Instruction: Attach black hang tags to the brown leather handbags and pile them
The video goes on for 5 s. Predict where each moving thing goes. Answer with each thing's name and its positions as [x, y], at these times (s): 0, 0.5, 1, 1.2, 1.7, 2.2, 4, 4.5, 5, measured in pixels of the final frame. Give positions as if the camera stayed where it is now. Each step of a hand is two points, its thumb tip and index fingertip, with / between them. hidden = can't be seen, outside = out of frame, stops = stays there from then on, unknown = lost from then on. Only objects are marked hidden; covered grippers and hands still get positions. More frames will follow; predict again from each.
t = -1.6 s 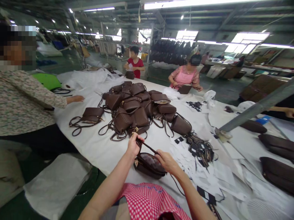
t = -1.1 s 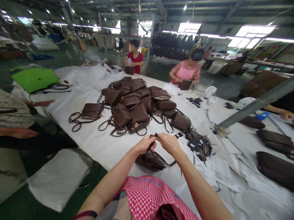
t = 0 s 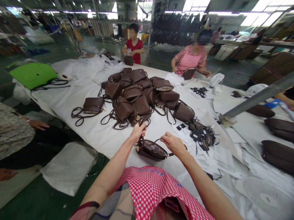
brown leather handbag: [152, 150] [155, 151] [160, 151] [164, 151] [171, 153] [167, 155] [162, 151] [157, 158] [160, 155]
white paper strip: hidden hidden hidden [193, 171] [182, 170] [186, 157] hidden hidden [162, 153]
left hand: [147, 123]/[143, 126] [157, 146]/[159, 139] [160, 143]/[156, 142] [161, 133]/[157, 134] [170, 144]/[164, 144] [162, 141]/[156, 142] [158, 148]/[159, 145] [155, 145]/[158, 147] [157, 149]/[160, 150]
right hand: [161, 140]/[163, 141] [157, 139]/[152, 134] [167, 143]/[166, 137] [202, 161]/[199, 161] [189, 170]/[186, 168] [189, 161]/[187, 165] unknown

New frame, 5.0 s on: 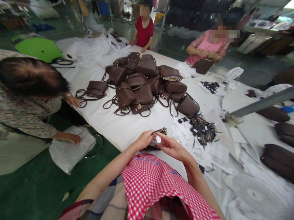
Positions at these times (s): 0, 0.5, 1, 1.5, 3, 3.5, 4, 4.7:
brown leather handbag: [156, 142] [158, 142] [156, 144] [156, 143] [164, 145] [162, 141] [160, 138] [156, 139]
white paper strip: [158, 139] [160, 134] [158, 134] [156, 138] [160, 131] [160, 125] [162, 123] [156, 132]
left hand: [154, 136]/[157, 137] [157, 139]/[159, 138] [154, 133]/[156, 138] [154, 133]/[155, 139] [158, 139]/[160, 137] [156, 135]/[164, 133] [156, 142]/[160, 141] [155, 143]/[157, 147]
right hand: [160, 148]/[154, 134] [161, 133]/[159, 136] [159, 133]/[159, 136] [155, 136]/[157, 140] [162, 123]/[162, 126] [163, 121]/[164, 111] [161, 133]/[163, 134] [159, 141]/[157, 140]

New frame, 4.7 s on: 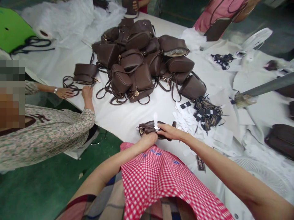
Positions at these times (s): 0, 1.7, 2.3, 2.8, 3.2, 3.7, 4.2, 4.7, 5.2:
left hand: [155, 134]/[157, 137] [153, 137]/[154, 137] [142, 131]/[142, 123] [152, 134]/[158, 131] [158, 135]/[162, 133] [158, 131]/[161, 132] [154, 131]/[160, 130] [151, 124]/[152, 125] [166, 141]/[171, 139]
right hand: [158, 132]/[157, 132] [149, 134]/[148, 133] [146, 131]/[145, 132] unknown

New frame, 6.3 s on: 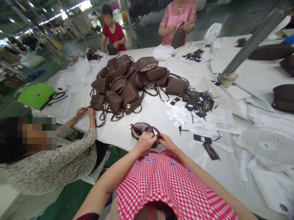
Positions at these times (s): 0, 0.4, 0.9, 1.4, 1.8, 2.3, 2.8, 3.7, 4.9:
brown leather handbag: [146, 134] [145, 133] [152, 134] [159, 132] [161, 130] [167, 127] [167, 127] [170, 128] [170, 130]
left hand: [155, 140]/[155, 139] [152, 136]/[153, 137] [150, 131]/[149, 133] [151, 134]/[152, 128] [155, 141]/[159, 131] [163, 140]/[164, 136] [158, 137]/[163, 135] [161, 139]/[165, 137] [164, 139]/[166, 136]
right hand: [157, 140]/[156, 139] [154, 138]/[153, 136] [163, 138]/[163, 137] [173, 131]/[171, 129] [160, 128]/[161, 130] [167, 128]/[168, 132] [166, 130]/[168, 132] [171, 125]/[172, 126] [165, 132]/[167, 134]

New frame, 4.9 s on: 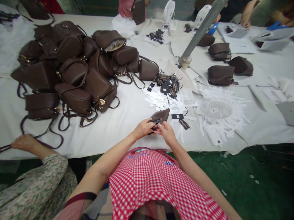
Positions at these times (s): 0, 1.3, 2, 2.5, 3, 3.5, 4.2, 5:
brown leather handbag: [159, 120] [159, 119] [160, 123] [163, 125] stops
right hand: [157, 124]/[158, 125] [162, 118]/[161, 117] [159, 122]/[159, 125] [164, 123]/[164, 128] [162, 124]/[161, 128] [158, 129]/[161, 134] [160, 129]/[160, 131] [160, 128]/[159, 130]

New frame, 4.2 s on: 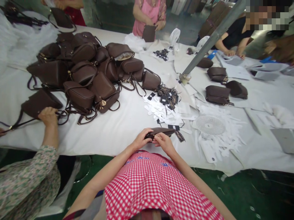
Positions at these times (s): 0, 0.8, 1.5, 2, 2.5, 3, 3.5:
left hand: [152, 140]/[154, 131] [149, 138]/[151, 137] [148, 143]/[150, 130] [150, 141]/[151, 130] [147, 143]/[151, 131] [147, 142]/[152, 133] [148, 143]/[154, 134]
right hand: [154, 136]/[155, 138] [155, 135]/[154, 136] [153, 135]/[153, 136] [147, 139]/[148, 143] [153, 136]/[153, 139] [153, 137]/[153, 141] [151, 139]/[152, 144]

